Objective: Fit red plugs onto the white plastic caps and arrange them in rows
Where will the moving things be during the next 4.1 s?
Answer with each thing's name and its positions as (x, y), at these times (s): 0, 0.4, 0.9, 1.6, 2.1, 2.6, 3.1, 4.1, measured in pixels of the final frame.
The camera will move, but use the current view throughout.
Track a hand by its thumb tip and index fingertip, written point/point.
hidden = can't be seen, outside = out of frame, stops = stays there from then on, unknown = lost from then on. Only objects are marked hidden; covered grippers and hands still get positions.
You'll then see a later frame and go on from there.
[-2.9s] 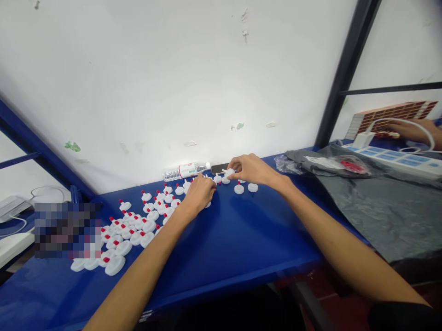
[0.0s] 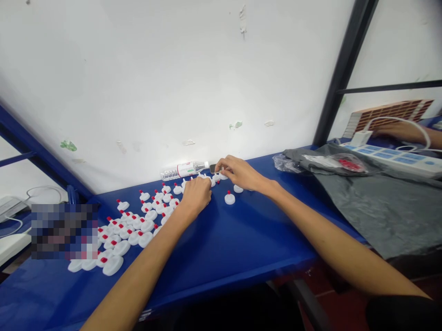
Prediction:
white plastic cap: (223, 175) (218, 171) (216, 170) (220, 176) (223, 193) (231, 195) stops
left hand: (207, 190)/(209, 191) (210, 172)/(214, 174) (218, 166)/(216, 168) (219, 169)/(217, 170) (224, 187)/(227, 188) (228, 188)/(233, 185) (206, 181)/(211, 185) (170, 134)/(166, 126)
right hand: (225, 171)/(216, 172) (216, 173)/(214, 167) (213, 173)/(213, 164) (219, 158)/(220, 164) (229, 146)/(228, 160) (227, 149)/(227, 163) (223, 156)/(225, 168) (215, 173)/(216, 175)

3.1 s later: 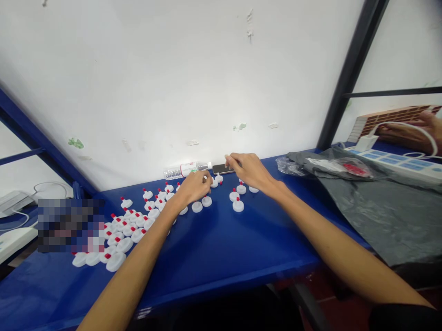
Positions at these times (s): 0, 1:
left hand: (209, 181)/(214, 186) (175, 134)/(171, 126)
right hand: (227, 157)/(228, 169) (218, 173)/(218, 175)

